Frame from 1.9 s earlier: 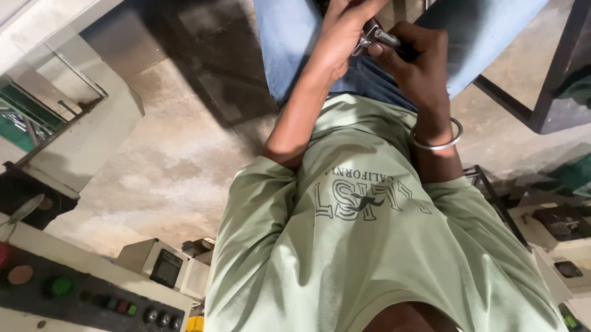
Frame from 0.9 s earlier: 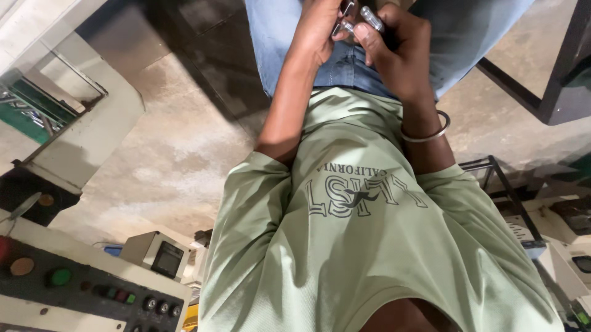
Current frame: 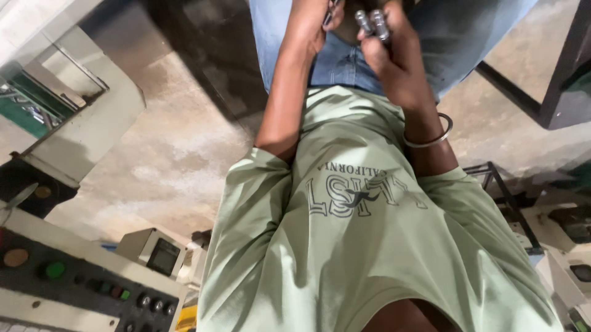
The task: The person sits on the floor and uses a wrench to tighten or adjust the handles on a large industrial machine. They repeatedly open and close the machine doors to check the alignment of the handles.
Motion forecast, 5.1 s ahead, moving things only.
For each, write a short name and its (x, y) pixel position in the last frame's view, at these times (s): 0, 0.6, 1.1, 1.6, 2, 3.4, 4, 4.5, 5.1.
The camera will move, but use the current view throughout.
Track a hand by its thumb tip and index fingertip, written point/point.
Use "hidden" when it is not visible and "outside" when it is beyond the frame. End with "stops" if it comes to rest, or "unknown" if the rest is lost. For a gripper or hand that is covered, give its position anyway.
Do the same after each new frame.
pair of steel rods: (374, 24) (371, 23) (377, 24) (377, 19) (472, 25) hidden hidden hidden hidden
small flat metal gauge: (346, 22) (346, 25) (343, 16) (346, 25) outside hidden hidden hidden hidden
right hand: (374, 40)/(375, 43) (358, 30)/(357, 30) (357, 24)/(357, 37) (357, 21)/(364, 20) (491, 1)/outside unknown

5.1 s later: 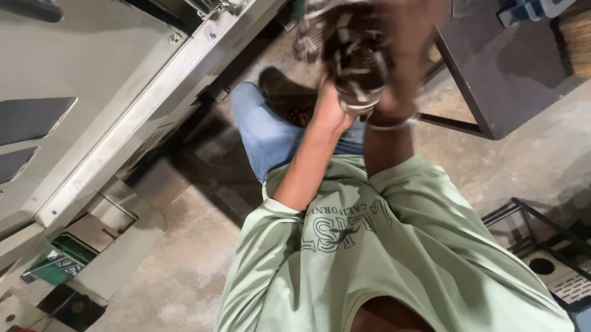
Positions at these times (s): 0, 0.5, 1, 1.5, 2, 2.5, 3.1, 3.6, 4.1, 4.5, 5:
brown patterned and green rag: (351, 51) (254, 65) (300, 36) (391, 48) (276, 64) (371, 67) (532, 58) (529, 49) stops
left hand: (338, 58)/(356, 50) (259, 69)/(263, 54) (335, 72)/(322, 42) (247, 62)/(268, 18) (292, 92)/(312, 77) (359, 105)/(325, 45) (406, 113)/(406, 84) (181, 53)/(129, 30) outside outside outside
right hand: (373, 77)/(361, 1) (296, 127)/(290, 92) (332, 62)/(361, 13) (419, 56)/outside (292, 132)/(305, 45) (406, 75)/(381, 60) (544, 53)/(571, 60) (278, 25)/outside outside outside outside

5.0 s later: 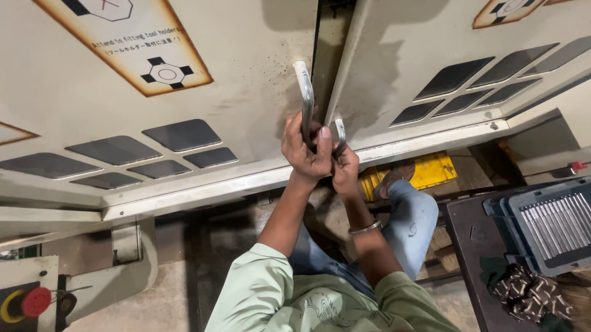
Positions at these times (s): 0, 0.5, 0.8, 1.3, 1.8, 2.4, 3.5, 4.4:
left hand: (323, 126)/(307, 107) (325, 129)/(307, 109) (328, 132)/(309, 113) (327, 131)/(309, 112) (327, 129)/(310, 111) (328, 130)/(310, 110) (327, 129)/(309, 110) (313, 129)/(293, 110)

